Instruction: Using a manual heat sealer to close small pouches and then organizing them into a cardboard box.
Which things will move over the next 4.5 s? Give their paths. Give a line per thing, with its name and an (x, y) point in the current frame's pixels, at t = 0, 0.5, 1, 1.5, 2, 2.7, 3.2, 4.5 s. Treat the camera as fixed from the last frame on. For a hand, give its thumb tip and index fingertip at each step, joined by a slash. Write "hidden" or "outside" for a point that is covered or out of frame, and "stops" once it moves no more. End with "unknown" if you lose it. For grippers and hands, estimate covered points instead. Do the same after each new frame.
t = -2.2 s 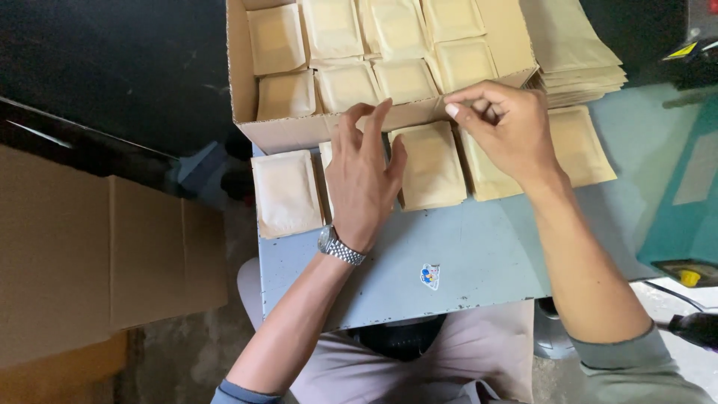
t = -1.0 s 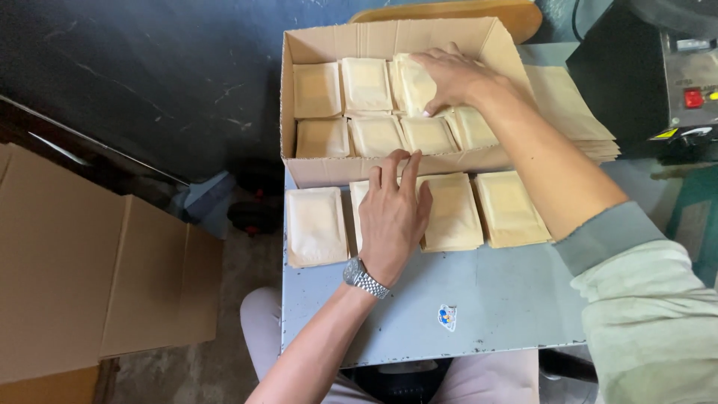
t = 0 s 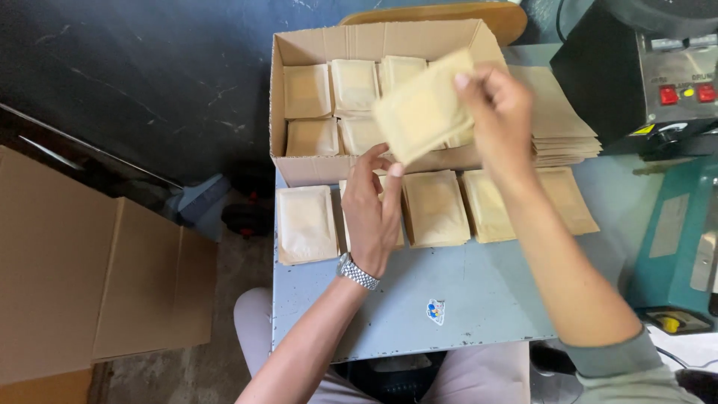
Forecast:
tan paper pouch: (427, 108) (425, 169) (419, 168) (410, 167) (400, 161) (411, 168) (398, 164) (569, 200)
left hand: (395, 166)/(389, 148) (379, 165)/(385, 174) (377, 167)/(382, 176) (367, 164)/(372, 166) (353, 167)/(357, 166) (372, 171)/(371, 167) (356, 167)/(357, 159) (534, 176)/(529, 170)
right hand: (459, 78)/(459, 88) (468, 142)/(465, 160) (459, 142)/(456, 160) (445, 160)/(458, 189) (447, 164)/(447, 187) (443, 160)/(449, 177) (435, 170)/(440, 191) unknown

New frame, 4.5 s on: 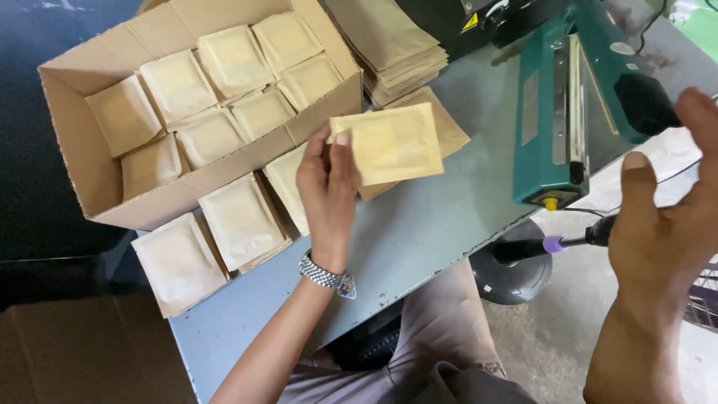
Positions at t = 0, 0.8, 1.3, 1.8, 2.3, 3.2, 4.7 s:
tan paper pouch: (387, 144) (541, 114) (540, 112) (545, 106) (545, 102) (542, 106) (540, 107)
teal heat sealer lever with black grip: (620, 67) (628, 67) (612, 83) (611, 82) (605, 81) stops
left hand: (341, 134)/(347, 124) (500, 96)/(494, 86) (509, 89)/(494, 81) (494, 100)/(494, 77) (500, 110)/(504, 87) (486, 117)/(500, 93) (481, 128)/(494, 93)

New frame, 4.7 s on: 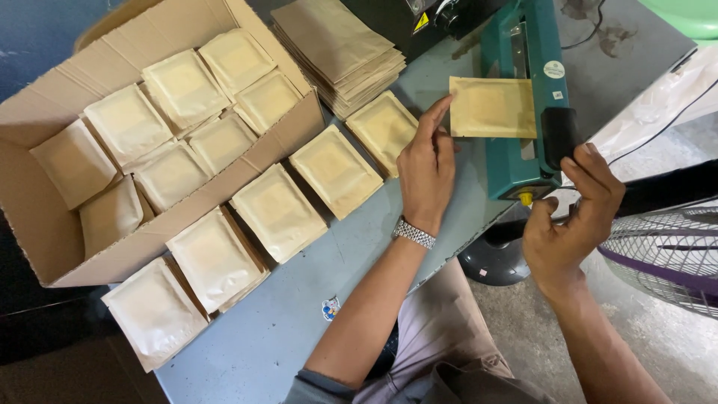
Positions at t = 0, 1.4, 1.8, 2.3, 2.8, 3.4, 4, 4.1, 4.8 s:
tan paper pouch: (495, 108) (493, 108) (493, 108) (493, 108) (493, 108) (495, 109) (503, 111) (505, 110) (483, 99)
teal heat sealer lever with black grip: (552, 80) (550, 81) (549, 81) (550, 81) (550, 80) (553, 80) (563, 80) (572, 77) (634, 54)
left hand: (439, 135)/(447, 99) (444, 141)/(456, 102) (443, 139)/(455, 101) (443, 140)/(460, 103) (444, 142)/(458, 101) (447, 141)/(462, 101) (457, 139)/(477, 99) (456, 138)/(478, 99) (445, 102)/(443, 121)
right hand: (560, 199)/(570, 163) (558, 201)/(567, 166) (557, 201)/(567, 165) (560, 201)/(567, 166) (560, 203)/(566, 167) (563, 204)/(570, 166) (564, 202)/(573, 165) (569, 200)/(584, 163) (622, 156)/(663, 106)

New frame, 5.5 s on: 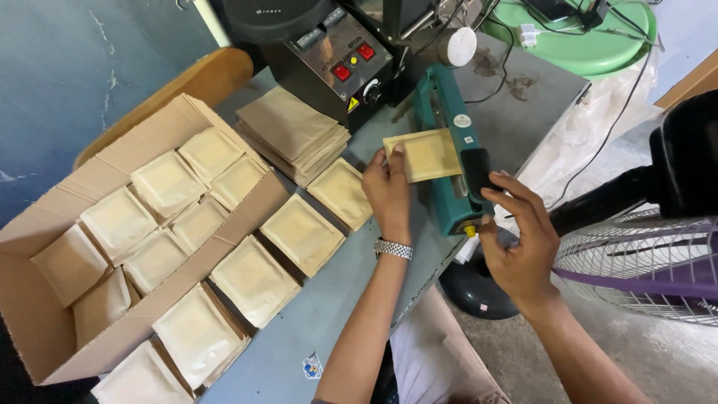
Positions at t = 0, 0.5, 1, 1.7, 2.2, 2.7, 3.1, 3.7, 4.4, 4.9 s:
left hand: (395, 148)/(397, 147) (384, 159)/(384, 143) (389, 169)/(382, 148) (387, 170)/(382, 149) (385, 169)/(381, 148) (384, 170)/(381, 148) (384, 171)/(381, 148) (384, 170)/(380, 149) (387, 170)/(380, 149) (398, 169)/(379, 148)
right hand: (486, 213)/(483, 190) (481, 201)/(479, 196) (468, 197)/(479, 198) (469, 199)/(477, 200) (475, 203)/(477, 201) stops

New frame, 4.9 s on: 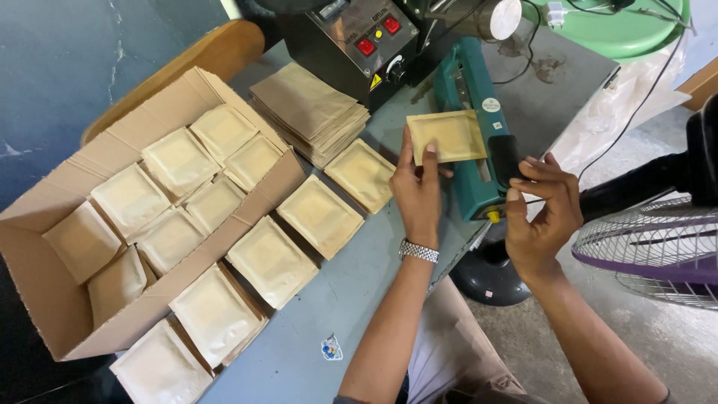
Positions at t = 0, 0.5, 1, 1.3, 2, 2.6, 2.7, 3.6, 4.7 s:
tan paper pouch: (447, 137) (446, 138) (445, 138) (445, 139) (445, 141) (422, 128) (420, 130) (270, 239) (238, 275)
teal heat sealer lever with black grip: (490, 113) (490, 115) (489, 114) (489, 115) (489, 117) (505, 95) (505, 95) (505, 95) hidden
left hand: (428, 149)/(406, 126) (429, 150)/(407, 127) (429, 150)/(405, 128) (428, 150)/(404, 128) (428, 148)/(406, 130) (409, 147)/(399, 139) (404, 155)/(391, 147) (221, 271)/(223, 251) (180, 266)/(201, 266)
right hand: (511, 187)/(513, 183) (511, 187)/(513, 183) (540, 196)/(511, 186) (540, 198)/(510, 186) (535, 198)/(513, 185) (531, 227)/(531, 221) (484, 238)/(481, 231) (272, 212)/(281, 212) (227, 223)/(239, 238)

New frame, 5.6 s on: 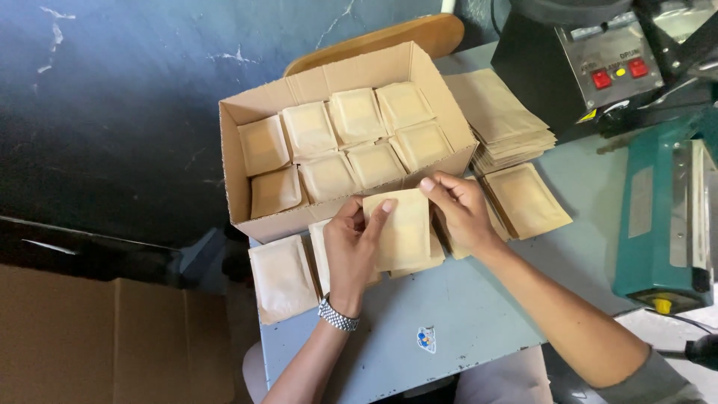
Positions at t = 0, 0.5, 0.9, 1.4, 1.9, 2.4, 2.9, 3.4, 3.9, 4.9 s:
tan paper pouch: (397, 229) (391, 236) (395, 242) (404, 247) (415, 256) (402, 243) (390, 230) (398, 245) (403, 208) (401, 217)
left hand: (377, 208)/(376, 212) (389, 207)/(382, 213) (393, 217)/(385, 222) (404, 225)/(394, 228) (414, 233)/(402, 238) (392, 216)/(391, 221) (351, 203)/(367, 213) (392, 211)/(397, 203) (364, 208)/(385, 225) (352, 208)/(371, 224)
right hand: (425, 180)/(426, 201) (418, 198)/(415, 210) (414, 206)/(416, 218) (412, 206)/(416, 221) (412, 209)/(421, 228) (421, 197)/(411, 219) (421, 193)/(413, 195) (415, 218)/(407, 209) (435, 177)/(436, 189) (419, 193)/(425, 198)

